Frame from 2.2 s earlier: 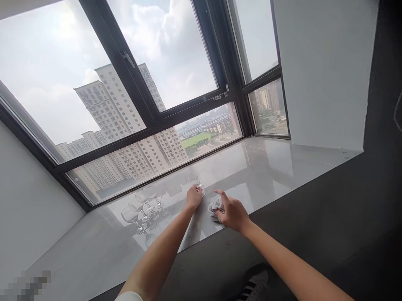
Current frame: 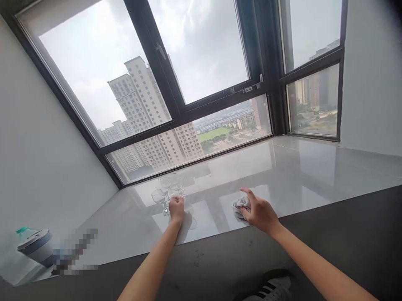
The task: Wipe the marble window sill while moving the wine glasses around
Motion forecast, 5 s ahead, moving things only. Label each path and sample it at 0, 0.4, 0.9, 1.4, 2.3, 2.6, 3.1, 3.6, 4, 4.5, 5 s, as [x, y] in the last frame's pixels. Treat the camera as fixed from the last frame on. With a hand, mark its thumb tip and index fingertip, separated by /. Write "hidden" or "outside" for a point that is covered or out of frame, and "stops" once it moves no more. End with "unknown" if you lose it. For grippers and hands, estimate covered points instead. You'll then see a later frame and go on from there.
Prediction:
crumpled grey cloth: [242, 206] [239, 205] [240, 204] [257, 204] [250, 205] [250, 205] [252, 206] stops
clear wine glass: [177, 193] [195, 199] [193, 198] [191, 197] [192, 200] stops
left hand: [182, 197]/[181, 200] [192, 201]/[191, 200] stops
right hand: [243, 204]/[241, 190] [243, 204]/[239, 191] [244, 203]/[242, 189] [268, 205]/[257, 186] [259, 207]/[251, 187] [258, 206]/[250, 188] [258, 208]/[251, 195] [260, 210]/[252, 201] [261, 211]/[253, 203] stops

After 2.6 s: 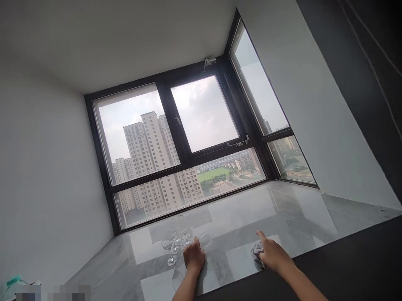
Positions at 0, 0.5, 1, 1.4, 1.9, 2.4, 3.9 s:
right hand: [266, 252]/[256, 233] [265, 254]/[257, 240] [267, 256]/[258, 245] [268, 257]/[259, 248] stops

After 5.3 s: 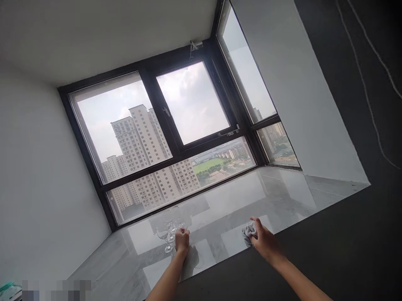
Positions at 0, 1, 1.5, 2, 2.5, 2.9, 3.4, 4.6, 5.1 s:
crumpled grey cloth: [249, 232] [227, 217] [224, 225] [228, 209] [222, 238] [230, 234] [243, 213] [254, 225] [255, 224]
clear wine glass: [184, 224] [221, 229] [220, 229] [207, 224] [216, 236] [223, 230] [224, 216] [223, 198] [225, 199]
left hand: [186, 232]/[187, 233] [218, 236]/[218, 234] [216, 237]/[218, 234] [212, 226]/[213, 231] [211, 225]/[211, 231] [223, 220]/[220, 224] [231, 216]/[230, 224] [230, 202]/[229, 204] [197, 227]/[198, 225]
right hand: [253, 234]/[249, 221] [233, 219]/[225, 207] [232, 226]/[222, 211] [232, 210]/[231, 200] [228, 236]/[227, 223] [231, 233]/[236, 223] [243, 213]/[248, 207] [263, 230]/[256, 215] [261, 228]/[257, 215]

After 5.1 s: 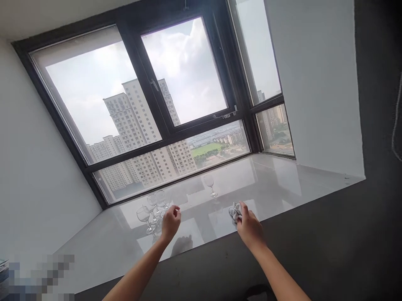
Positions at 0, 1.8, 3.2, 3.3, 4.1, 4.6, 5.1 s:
crumpled grey cloth: [236, 212] [236, 212] [222, 198] [222, 201] [223, 205] [228, 208] [251, 206]
clear wine glass: [145, 218] [138, 221] [216, 212] [214, 213] [216, 213] [220, 216] [218, 220]
left hand: [178, 212]/[179, 211] [145, 223]/[147, 225] [209, 219]/[211, 221] [208, 219]/[210, 221] [208, 222]/[210, 222] [213, 223]/[214, 225] [211, 218]/[211, 220]
right hand: [241, 217]/[239, 204] [241, 218]/[239, 205] [225, 198]/[224, 186] [224, 200]/[223, 188] [227, 208]/[224, 200] [230, 208]/[231, 205] [250, 201]/[258, 198]

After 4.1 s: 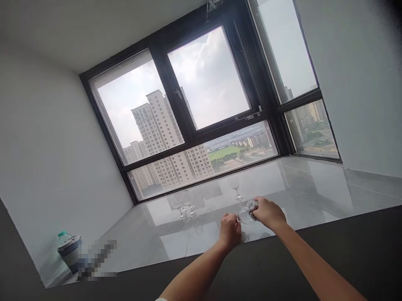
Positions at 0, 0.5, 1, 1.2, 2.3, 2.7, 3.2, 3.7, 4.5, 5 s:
crumpled grey cloth: [252, 207] [259, 211] [286, 211] [268, 213] [304, 218] [305, 218] [308, 217] [307, 217] [309, 217] [313, 220]
clear wine glass: [244, 216] [249, 219] [248, 222] [239, 214] [235, 209] [238, 193] [240, 192] stops
left hand: [235, 224]/[238, 225] [241, 226]/[243, 228] [239, 220]/[239, 222] [238, 220]/[241, 223] [242, 218]/[239, 225] [245, 200]/[243, 205] [244, 203]/[242, 205] [247, 204]/[247, 205] [247, 203]/[247, 201] [204, 214]/[205, 216]
right hand: [257, 211]/[253, 203] [261, 211]/[261, 209] [284, 206]/[294, 204] [269, 212]/[272, 205] [311, 222]/[309, 207] [314, 222]/[311, 209] [313, 222]/[312, 210] [313, 222]/[312, 211] stops

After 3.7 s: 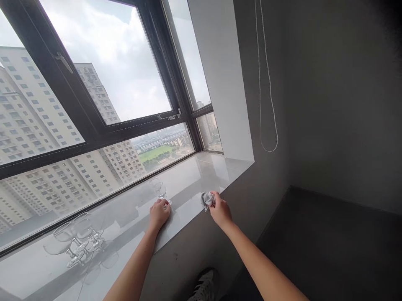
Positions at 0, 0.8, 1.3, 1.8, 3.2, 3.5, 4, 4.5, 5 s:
crumpled grey cloth: [207, 200] [208, 200] [210, 201] [211, 201] [210, 200] [208, 200] [189, 198] [174, 219] [175, 208]
clear wine glass: [90, 232] [90, 232] [90, 232] [89, 239] [154, 207] [166, 206] [168, 211] [171, 219] [163, 210]
left hand: [168, 205]/[169, 205] [168, 204]/[169, 202] [113, 242]/[116, 243] [100, 252]/[99, 242] [152, 217]/[156, 214] [161, 217]/[164, 216] [163, 219]/[166, 217] [166, 222]/[172, 219] [162, 219]/[166, 218]
right hand: [210, 203]/[210, 194] [210, 203]/[210, 195] [210, 203]/[211, 195] [209, 204]/[211, 196] [209, 203]/[211, 196] [208, 202]/[210, 194] [193, 201]/[191, 190] [180, 217]/[176, 212] [175, 211]/[173, 204]

